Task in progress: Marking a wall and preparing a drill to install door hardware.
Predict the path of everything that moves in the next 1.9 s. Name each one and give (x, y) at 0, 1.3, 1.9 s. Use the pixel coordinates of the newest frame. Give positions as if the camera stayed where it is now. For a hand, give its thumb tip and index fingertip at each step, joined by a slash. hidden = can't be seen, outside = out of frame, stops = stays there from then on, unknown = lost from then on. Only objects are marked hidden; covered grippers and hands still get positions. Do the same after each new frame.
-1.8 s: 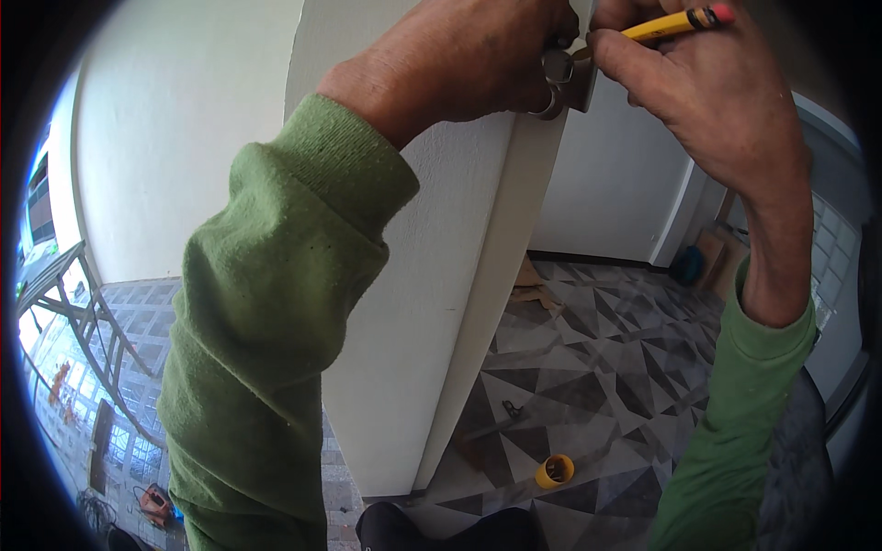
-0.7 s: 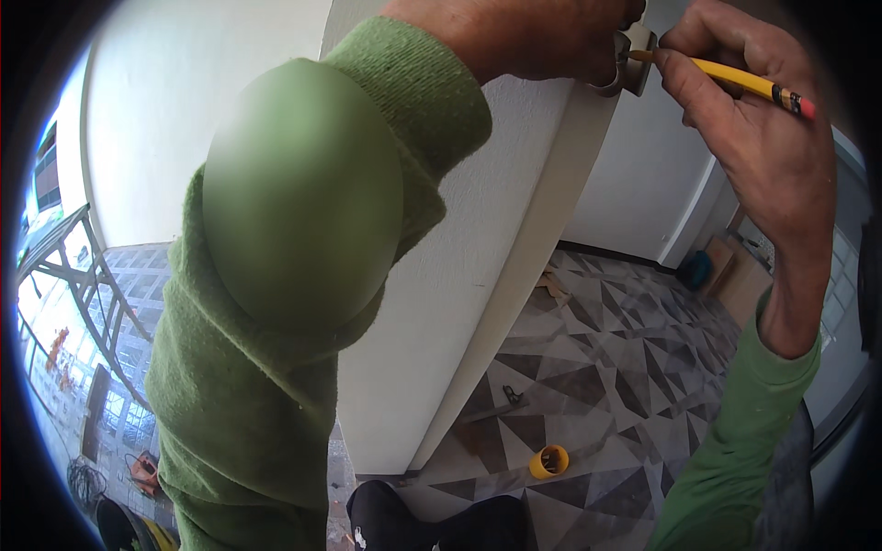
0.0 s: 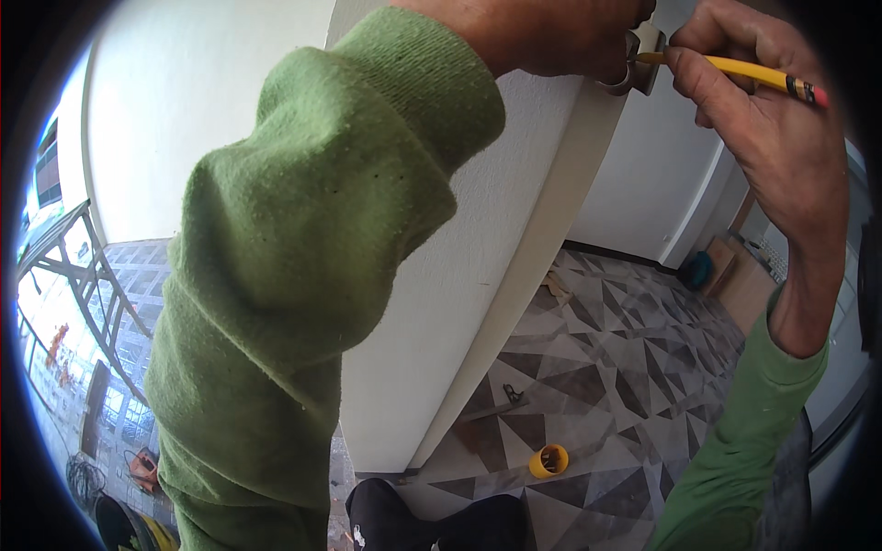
yellow pencil: (737, 69) (507, 462) (646, 466)
small metal lock: (641, 62) (204, 210) (316, 532)
left hand: (633, 62)/(606, 29) (191, 252)/(226, 177) (320, 527)/(322, 528)
right hand: (726, 85)/(722, 81) (499, 456)/(504, 459) (613, 490)/(616, 460)

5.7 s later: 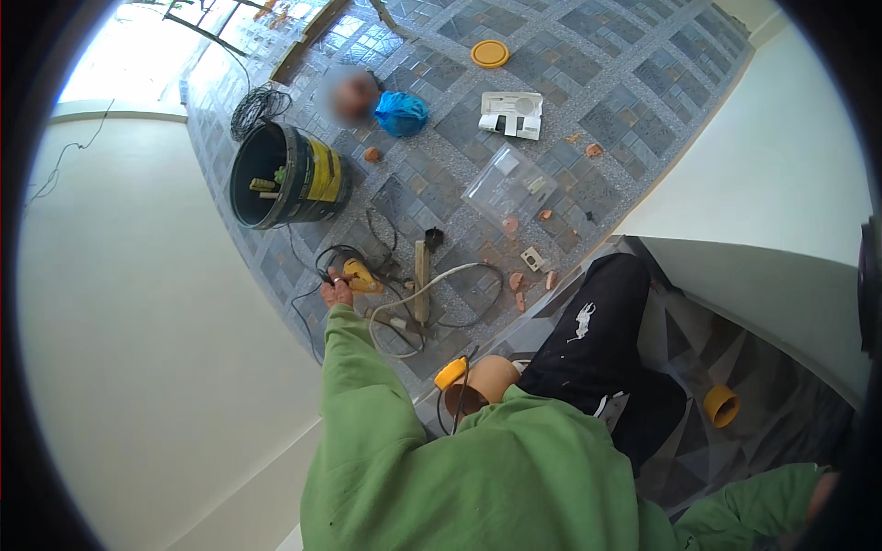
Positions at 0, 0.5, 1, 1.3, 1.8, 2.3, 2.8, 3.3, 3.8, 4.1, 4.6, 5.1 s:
yellow corded drill: (360, 277) (434, 409) (653, 347) (675, 369) (685, 408) (657, 422) (660, 410) (663, 388) (682, 363) (663, 358) (672, 358) (627, 428)
beige power strip: (420, 282) (420, 282) (420, 282) (420, 282) (420, 282) (440, 283) (452, 253) (467, 233) (463, 190) (458, 219) stops
metal boring bit: hidden hidden hidden hidden (634, 332) (622, 338) (624, 324) (639, 290) (639, 257) (598, 258) (607, 258) (604, 217)
cord plug with chuck key: hidden hidden hidden hidden hidden hidden hidden hidden (443, 214) (447, 205) (454, 191) (640, 275)
left hand: (340, 265)/(346, 275) (384, 381)/(428, 372) (630, 465)/(656, 445) (432, 319)/(439, 314) (401, 288)/(398, 267) (408, 295)/(404, 287) (426, 299)/(418, 297) (439, 244)/(432, 231) (445, 226)/(438, 215) (467, 228)/(462, 223) (454, 208)/(447, 203) (561, 263)/(627, 298)

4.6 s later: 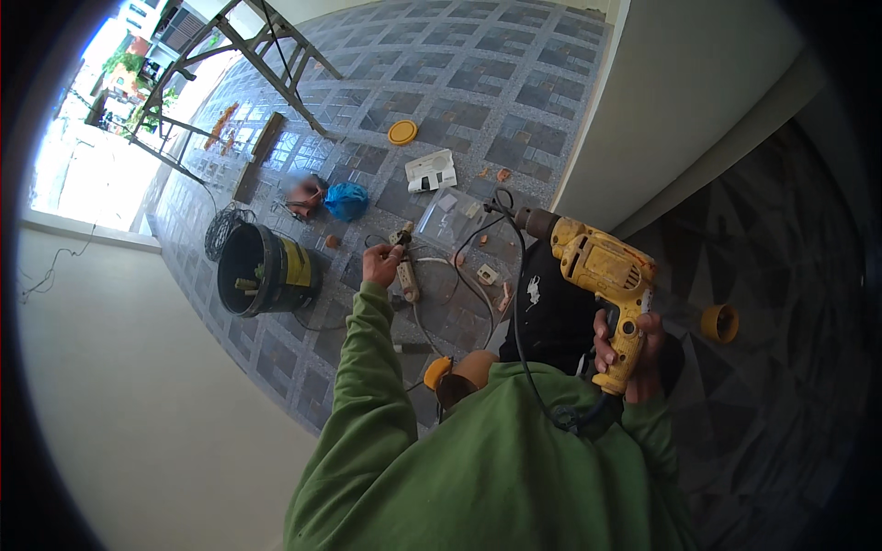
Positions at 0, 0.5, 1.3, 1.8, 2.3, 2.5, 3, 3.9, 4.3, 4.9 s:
yellow corded drill: (604, 264) (530, 276) (508, 363) (511, 362) (535, 345) (539, 353) (553, 344) (558, 359) (577, 363) (552, 367)
metal boring bit: (503, 211) (473, 173) (488, 247) (481, 249) (521, 227) (539, 231) (557, 226) (575, 256) (602, 266) (553, 246)
cord plug with chuck key: (401, 238) (528, 206) (556, 266) (515, 289) (549, 266) (572, 286) (656, 299) (670, 286) (663, 280) (636, 268)
left hand: (404, 251)/(399, 250) (463, 217)/(533, 232) (461, 346)/(525, 335) (457, 345)/(533, 343) (493, 317)/(553, 324) (508, 315)/(560, 324) (539, 289)/(577, 283) (578, 331)/(570, 299) (597, 325)/(590, 280) (564, 270)/(550, 289)
right hand: (645, 315)/(603, 318) (553, 347)/(557, 281) (579, 300)/(575, 287) (614, 261)/(619, 246) (563, 332)/(551, 319) (574, 352)/(570, 329) (630, 353)/(624, 351) (631, 304)/(619, 313) (613, 298)/(606, 311) (568, 269)/(568, 267)

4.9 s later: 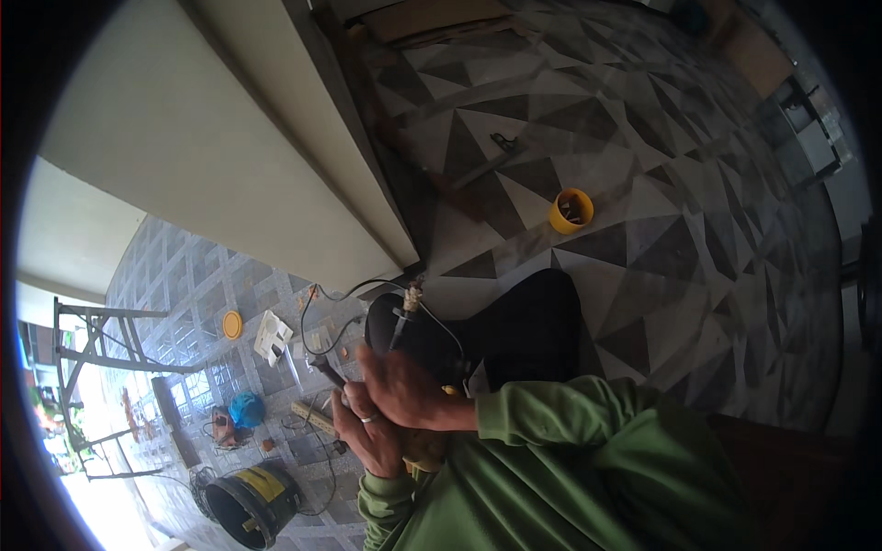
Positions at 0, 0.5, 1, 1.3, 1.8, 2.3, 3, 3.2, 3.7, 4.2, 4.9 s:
yellow corded drill: (418, 444) (403, 428) (413, 429) (429, 416) (415, 419) (421, 412) (417, 417) (420, 402) (433, 389) (438, 377) (428, 391)
metal boring bit: (328, 371) (308, 374) (355, 373) (363, 360) (350, 354) (379, 346) (389, 340) (387, 288) (578, 242) (571, 226) hidden
cord plug with chuck key: (409, 304) (373, 321) (464, 338) (444, 301) (442, 318) (431, 311) (435, 315) (436, 316) (439, 319) (441, 320) (429, 333)
left hand: (347, 383)/(364, 391) (320, 391)/(343, 381) (391, 378)/(375, 376) (394, 374)/(390, 369) (387, 374)/(379, 363) (409, 372)/(401, 365) (417, 372)/(409, 351) (410, 373)/(405, 365) (391, 365)/(387, 369) (396, 344)/(388, 360) (370, 353)/(367, 363)
right hand: (354, 373)/(361, 363) (327, 390)/(335, 388) (410, 365)/(419, 371) (407, 370)/(405, 343) (412, 399)/(401, 388) (432, 380)/(436, 373) (387, 363)/(390, 357) (386, 305)/(391, 307) (572, 245)/(579, 249) (578, 224)/(584, 227) (566, 216)/(572, 210)

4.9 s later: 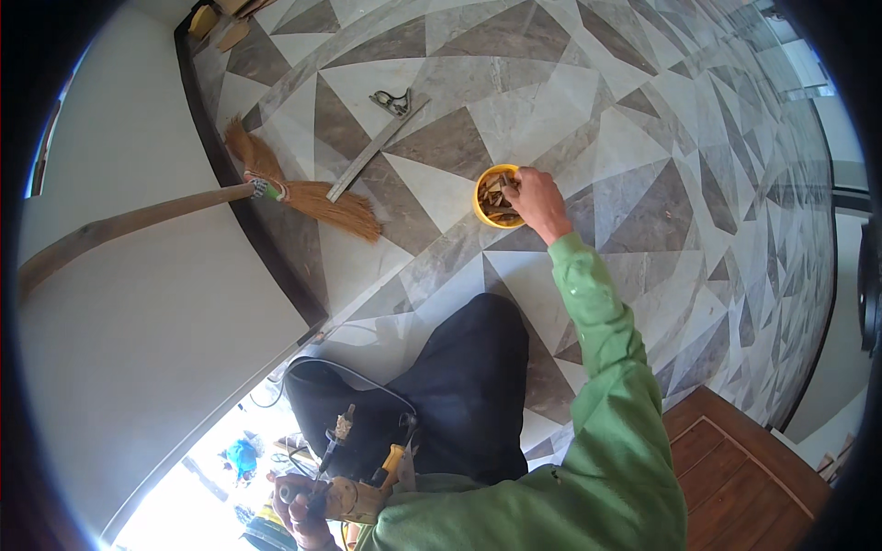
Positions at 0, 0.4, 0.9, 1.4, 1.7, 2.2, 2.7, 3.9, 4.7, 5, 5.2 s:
right hand: (502, 194)/(511, 181) (520, 193)/(529, 175) (535, 192)/(532, 187) (528, 202)/(522, 187) (530, 202)/(526, 188) (524, 202)/(523, 192) (520, 206)/(519, 192) (534, 194)/(538, 193) (520, 184)/(528, 183) (528, 171)/(534, 169) (537, 170)/(541, 169)

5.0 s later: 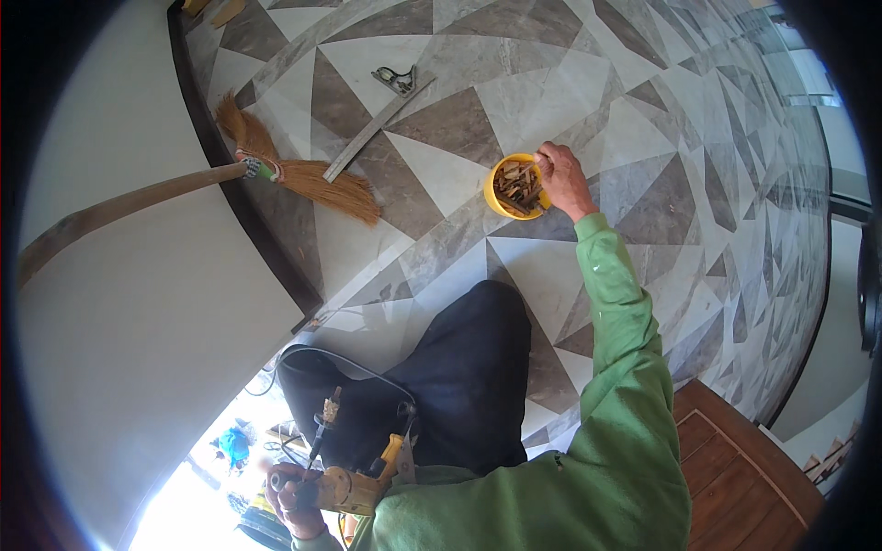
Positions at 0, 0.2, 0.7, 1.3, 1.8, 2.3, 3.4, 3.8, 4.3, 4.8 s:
right hand: (535, 156)/(540, 154) (544, 155)/(548, 154) (538, 180)/(543, 175) (533, 170)/(538, 171) (531, 194)/(530, 191) (541, 188)/(539, 188) (547, 184)/(539, 178) (559, 181)/(554, 170) (554, 188)/(555, 174) (531, 177)/(520, 164)

